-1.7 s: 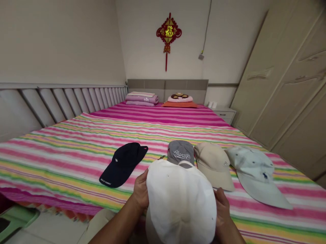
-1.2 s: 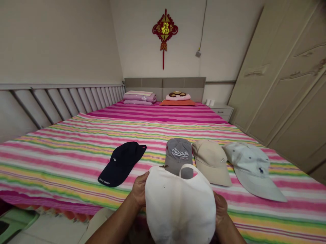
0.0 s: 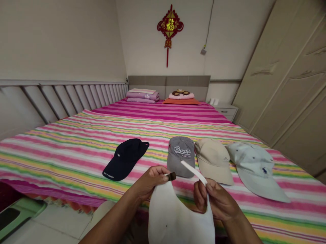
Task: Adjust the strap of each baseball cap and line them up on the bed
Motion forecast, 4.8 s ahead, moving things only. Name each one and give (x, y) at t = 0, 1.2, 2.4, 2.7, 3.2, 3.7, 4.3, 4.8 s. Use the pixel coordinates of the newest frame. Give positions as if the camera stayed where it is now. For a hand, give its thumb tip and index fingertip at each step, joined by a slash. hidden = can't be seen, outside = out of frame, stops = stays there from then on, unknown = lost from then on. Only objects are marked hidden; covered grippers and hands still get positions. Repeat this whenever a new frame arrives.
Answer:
white CK baseball cap: (179, 218) (183, 222) (174, 221) (173, 223) (175, 225) (174, 225) (175, 229) (175, 231)
left hand: (168, 178)/(170, 175) (178, 185)/(176, 176) (168, 181)/(169, 170) (170, 183)/(173, 174) (172, 186)/(172, 177) (171, 188)/(172, 178) (174, 192)/(175, 181) (162, 175)/(174, 176)
right hand: (208, 184)/(204, 197) (189, 169)/(186, 181) (181, 181)/(186, 189) (178, 182)/(184, 190) (177, 184)/(182, 192) stops

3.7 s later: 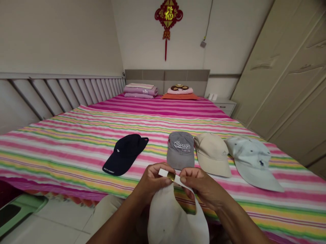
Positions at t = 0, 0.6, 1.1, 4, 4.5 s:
white CK baseball cap: (176, 217) (177, 220) (178, 222) (167, 194) (163, 195)
left hand: (173, 181)/(173, 172) (176, 186)/(176, 175) (163, 169)/(175, 170) (146, 168)/(154, 171) (143, 166)/(154, 164)
right hand: (180, 178)/(184, 184) (178, 178)/(182, 183) (179, 180)/(183, 184) (192, 158)/(176, 160) (187, 165)/(175, 168)

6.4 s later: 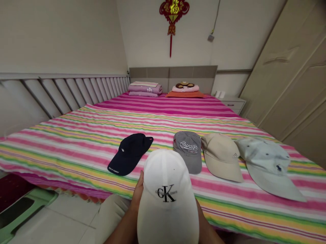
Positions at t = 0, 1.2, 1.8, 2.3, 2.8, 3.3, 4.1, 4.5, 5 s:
white CK baseball cap: (167, 198) (160, 140) (158, 142) (160, 145) (160, 145) (160, 145) (160, 145) (160, 145) (162, 146)
dark navy baseball cap: (129, 153) (127, 153) (115, 151) (115, 151) (117, 152) stops
grey 'Always' baseball cap: (188, 150) (188, 150) (188, 150) (188, 150) (188, 150) (188, 150) (196, 150) stops
left hand: (147, 171)/(155, 180) (118, 169)/(116, 170) (111, 170)/(108, 173) (111, 170)/(108, 172) (113, 171)/(110, 173) (140, 177)/(139, 176) (175, 166)/(173, 166) (156, 160)/(156, 162) (157, 162)/(158, 164)

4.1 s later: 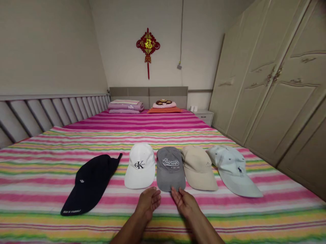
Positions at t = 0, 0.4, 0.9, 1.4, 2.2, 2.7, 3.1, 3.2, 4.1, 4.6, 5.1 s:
dark navy baseball cap: (91, 183) (91, 183) (91, 183) (91, 183) (92, 183) (100, 184) (141, 209) (151, 211) (173, 233) (167, 236) (182, 236)
left hand: (156, 188)/(155, 188) (136, 185)/(136, 187) (138, 187)/(139, 189) (137, 189)/(139, 192) (76, 217)/(76, 218) (92, 221)/(88, 207) outside/(129, 235) outside/(131, 225) unknown
right hand: (177, 188)/(180, 186) (179, 193)/(180, 193) (179, 194)/(179, 194) (178, 195)/(178, 194) (174, 199)/(174, 198) (161, 206)/(160, 210) (162, 183)/(156, 178) (172, 187)/(163, 183) (203, 197)/(202, 198) (204, 200)/(195, 197) (214, 213)/(212, 204)

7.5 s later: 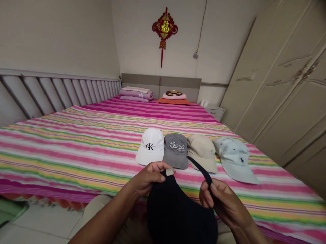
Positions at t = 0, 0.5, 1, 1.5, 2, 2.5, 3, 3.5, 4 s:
dark navy baseball cap: (180, 213) (180, 216) (178, 216) (177, 216) (176, 217) (176, 217) (171, 214) stops
left hand: (166, 181)/(172, 170) (172, 179)/(174, 172) (171, 181)/(173, 171) (170, 178)/(169, 170) (170, 183)/(170, 170) (173, 184)/(169, 173) (168, 172)/(169, 170) (166, 167)/(167, 167) (167, 171)/(167, 169)
right hand: (209, 184)/(203, 190) (199, 177)/(195, 180) (193, 177)/(192, 184) (186, 174)/(189, 182) (185, 176)/(188, 183) (181, 178)/(185, 185) (183, 174)/(186, 181) (181, 174)/(186, 181) (176, 175)/(180, 183)

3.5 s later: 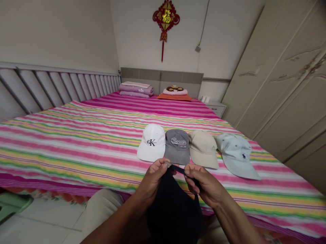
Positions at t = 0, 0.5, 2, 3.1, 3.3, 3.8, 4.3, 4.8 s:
dark navy baseball cap: (174, 209) (174, 211) (176, 213) stops
left hand: (168, 163)/(169, 163) (170, 167)/(170, 165) (175, 172)/(175, 171) (172, 175)/(169, 180) (172, 177)/(170, 180) (172, 180)/(169, 180) stops
right hand: (184, 170)/(189, 177) (179, 171)/(183, 178) (179, 177)/(182, 171) (175, 176)/(181, 173) (176, 173)/(178, 179) (176, 179)/(179, 184) stops

